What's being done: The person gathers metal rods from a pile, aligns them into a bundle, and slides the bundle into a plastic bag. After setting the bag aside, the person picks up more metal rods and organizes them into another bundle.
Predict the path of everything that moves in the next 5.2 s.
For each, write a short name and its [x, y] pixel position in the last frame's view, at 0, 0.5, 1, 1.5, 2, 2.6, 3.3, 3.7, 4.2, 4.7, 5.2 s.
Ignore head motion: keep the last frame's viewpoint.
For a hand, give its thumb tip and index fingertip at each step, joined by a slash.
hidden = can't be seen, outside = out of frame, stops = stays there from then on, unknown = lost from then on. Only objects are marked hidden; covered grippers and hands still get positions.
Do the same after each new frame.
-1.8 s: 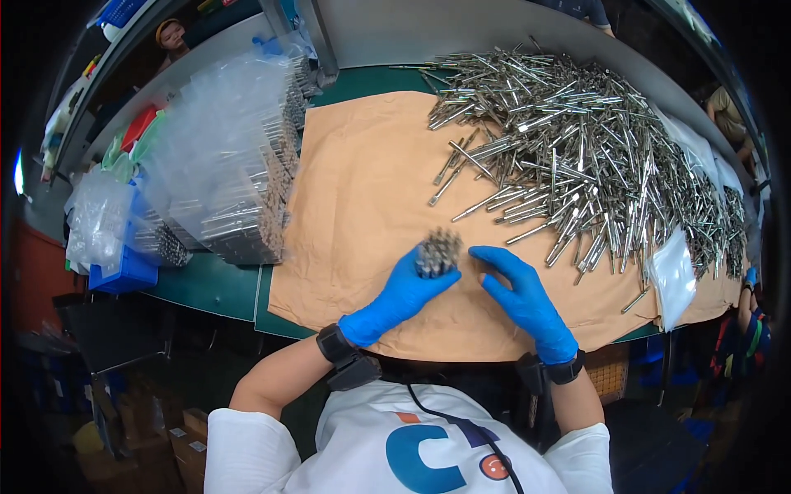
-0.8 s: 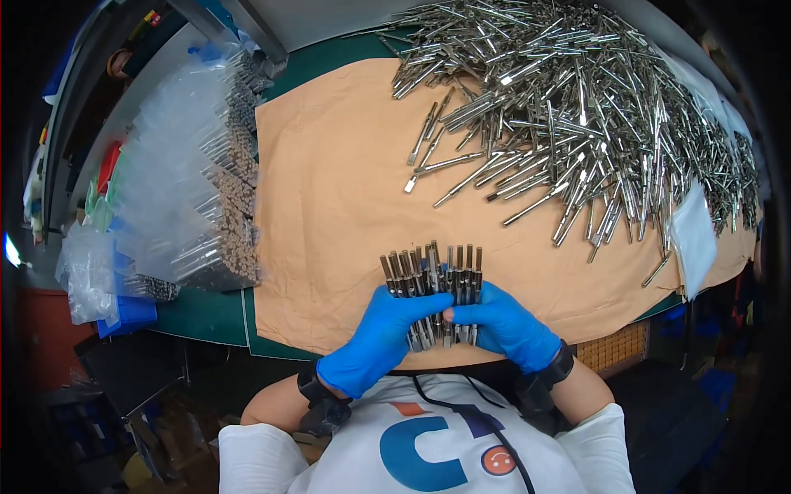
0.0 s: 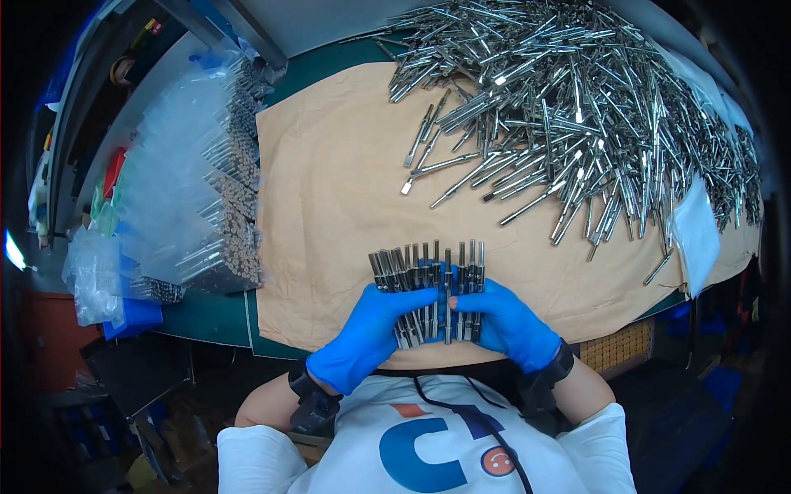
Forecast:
bundle of metal rods: [430, 294] [444, 299] [438, 297] [439, 297] [438, 297] [439, 295] [452, 284] [460, 280] [464, 296] [412, 277] [411, 264]
left hand: [430, 295]/[435, 275] [441, 298]/[449, 281] [420, 299]/[433, 281] [422, 293]/[431, 278] [388, 264]/[420, 273] [408, 281]/[422, 276] [441, 280]/[453, 268] [452, 288]/[461, 272] [467, 311]/[466, 267] [443, 291]/[433, 264] [438, 276]/[430, 259]
right hand: [452, 299]/[433, 281] [455, 298]/[437, 280] [453, 300]/[434, 279] [457, 306]/[439, 279] [458, 305]/[440, 277] [458, 300]/[443, 277] [473, 295]/[454, 271] [467, 291]/[458, 263] [452, 300]/[462, 241] [527, 278]/[525, 231] [675, 243]/[679, 239]

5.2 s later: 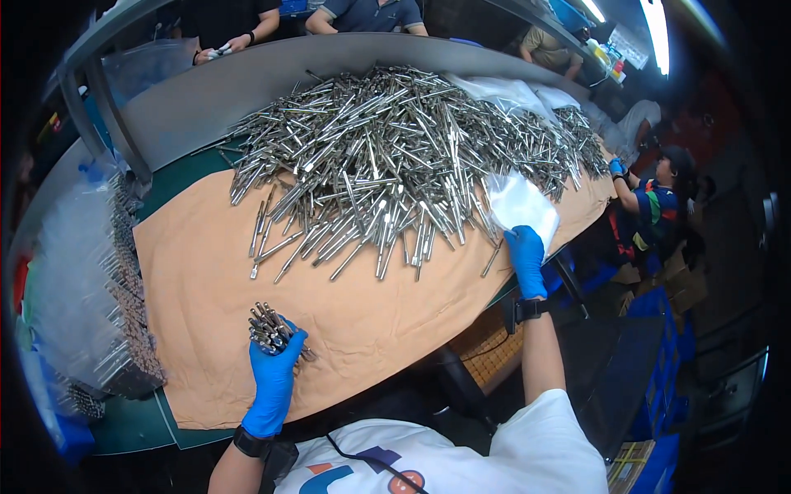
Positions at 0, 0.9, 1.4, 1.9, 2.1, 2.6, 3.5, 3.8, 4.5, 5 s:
bundle of metal rods: [274, 331] [248, 358] [346, 380] [320, 364] [326, 342] [360, 325] [332, 326] [294, 351] [310, 347] [280, 333]
clear plastic bag: [522, 210] [293, 318] [280, 325] [232, 330] [222, 332] [201, 326] [213, 326] [218, 327] [217, 335] [234, 325]
left hand: [298, 335]/[288, 323] [260, 363]/[252, 348] [338, 391]/[336, 356] [285, 388]/[283, 357] [228, 379]/[235, 365] [258, 323]/[245, 314] [240, 367]/[236, 369] [246, 361]/[240, 362] [275, 372]/[264, 360] [251, 388]/[245, 396]
right hand: [510, 235]/[513, 230] [268, 359]/[254, 323] [311, 412]/[291, 392] [298, 390]/[290, 377] [303, 374]/[298, 357] [334, 334]/[333, 317] [308, 352]/[303, 337] [280, 386]/[261, 362] [275, 357]/[268, 357] [254, 340]/[246, 337]

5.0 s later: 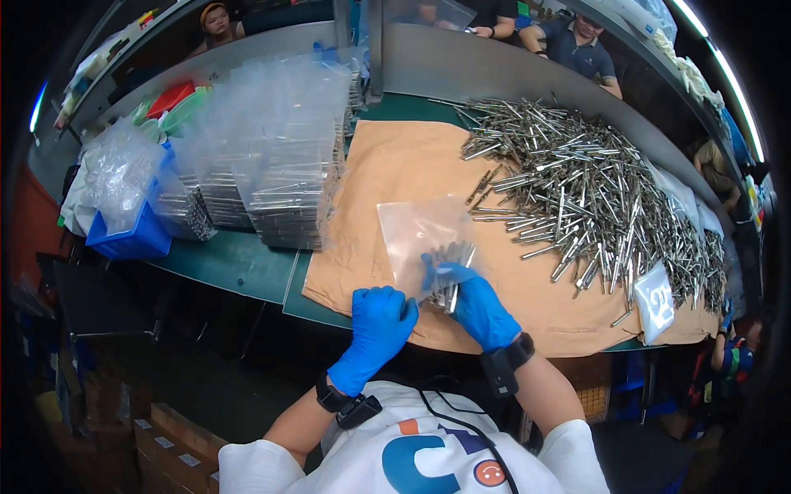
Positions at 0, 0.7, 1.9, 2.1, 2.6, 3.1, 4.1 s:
bundle of metal rods: [447, 277] [410, 209] [373, 236] [366, 229] [359, 254] [351, 250] [351, 250]
clear plastic bag: [426, 245] [410, 190] [371, 227] [368, 205] [348, 227] [347, 219] [347, 219]
left hand: [409, 302]/[399, 304] [379, 154]/[378, 164] [357, 221]/[355, 234] [346, 169]/[344, 184] [285, 186]/[286, 202] [462, 266]/[455, 231] [481, 196]/[477, 177]
right hand: [445, 264]/[437, 258] [452, 185]/[446, 177] [386, 232]/[388, 225] [416, 201]/[413, 192] [499, 182]/[490, 162] [551, 253]/[539, 224] [512, 205]/[499, 177]

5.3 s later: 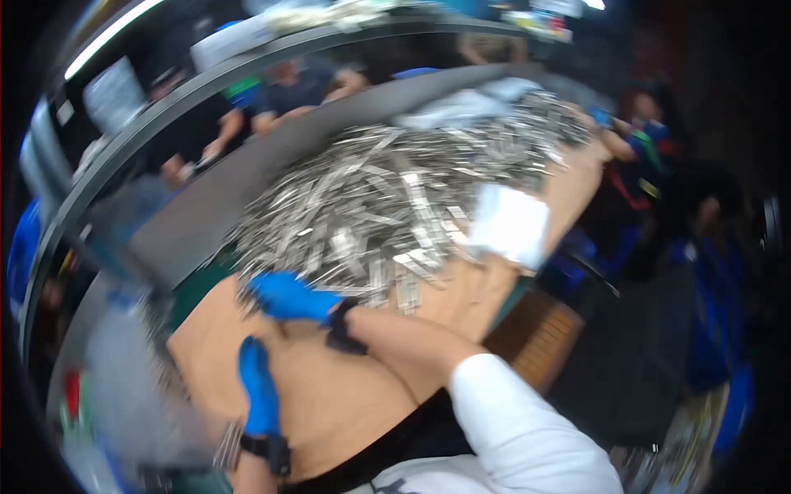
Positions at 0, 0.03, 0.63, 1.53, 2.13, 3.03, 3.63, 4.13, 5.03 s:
bundle of metal rods: [262, 300] [257, 294] [292, 369] [298, 415] [288, 427] [296, 434] [299, 436] [295, 419] [281, 424]
left hand: [254, 354]/[259, 339] [260, 350]/[261, 337] [313, 400]/[284, 372] [317, 413]/[301, 397] [313, 428]/[297, 413] [316, 435]/[310, 424] [320, 438]/[312, 422] [310, 423]/[304, 412] [288, 421]/[281, 410]
right hand: [253, 311]/[253, 304] [257, 300]/[258, 290] [283, 376]/[276, 362] [291, 446]/[261, 398] [301, 440]/[276, 408] [290, 423]/[284, 415] [293, 445]/[283, 430] [268, 397]/[272, 399] [305, 386]/[307, 379]

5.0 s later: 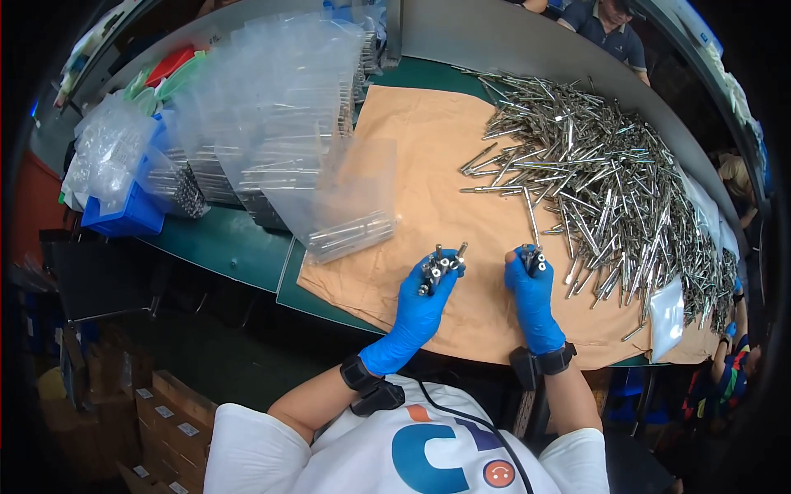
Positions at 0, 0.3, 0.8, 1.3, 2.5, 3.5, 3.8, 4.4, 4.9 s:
bundle of metal rods: [441, 268] [451, 282] [460, 262] [390, 234] [485, 290] [482, 269] [479, 273] [481, 292] [478, 288]
left hand: [455, 274]/[455, 256] [451, 281]/[444, 248] [453, 278]/[451, 247] [412, 230]/[412, 228] [471, 306]/[494, 272] [501, 294]/[510, 262] [495, 300]/[504, 266] [495, 318]/[513, 288] [492, 312]/[505, 278]
right hand: [501, 262]/[507, 258] [446, 303]/[454, 280] [449, 268]/[449, 257] [513, 231]/[511, 224] [480, 258]/[473, 263] [463, 291]/[461, 261] [463, 291]/[464, 262] [463, 316]/[458, 283] [466, 314]/[454, 282]

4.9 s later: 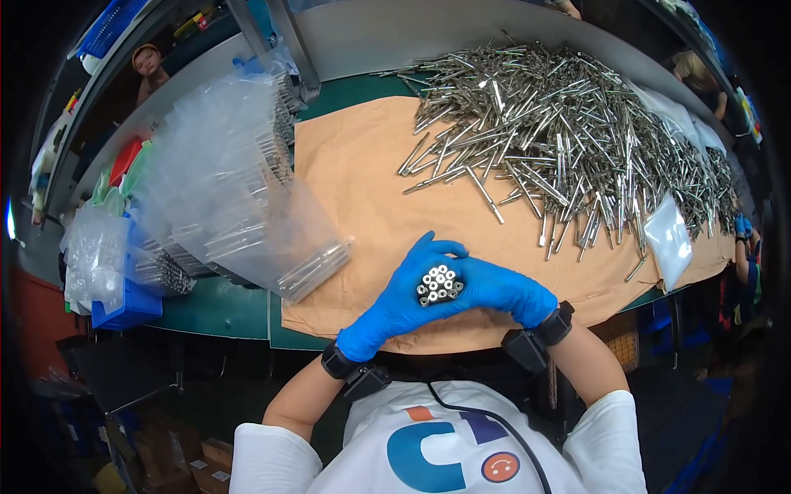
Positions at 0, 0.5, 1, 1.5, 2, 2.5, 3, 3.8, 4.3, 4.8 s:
bundle of metal rods: [440, 284] [442, 311] [476, 312] [468, 302] [409, 310] [401, 329] [408, 327] [459, 319] [442, 296] [444, 315]
left hand: [461, 303]/[463, 267] [464, 324]/[476, 291] [488, 323]/[496, 291] [482, 316]/[488, 287] [446, 336]/[448, 311] [434, 354]/[438, 335] [442, 347]/[449, 326] [440, 320]/[444, 300] [458, 331]/[467, 313] [441, 326]/[448, 291]
right hand: [435, 313]/[418, 284] [436, 321]/[419, 300] [457, 325]/[444, 308] [448, 319]/[437, 293] [408, 329]/[401, 299] [410, 339]/[399, 313] [414, 343]/[402, 313] [459, 301]/[452, 295] [472, 292]/[463, 247] [436, 338]/[419, 307]

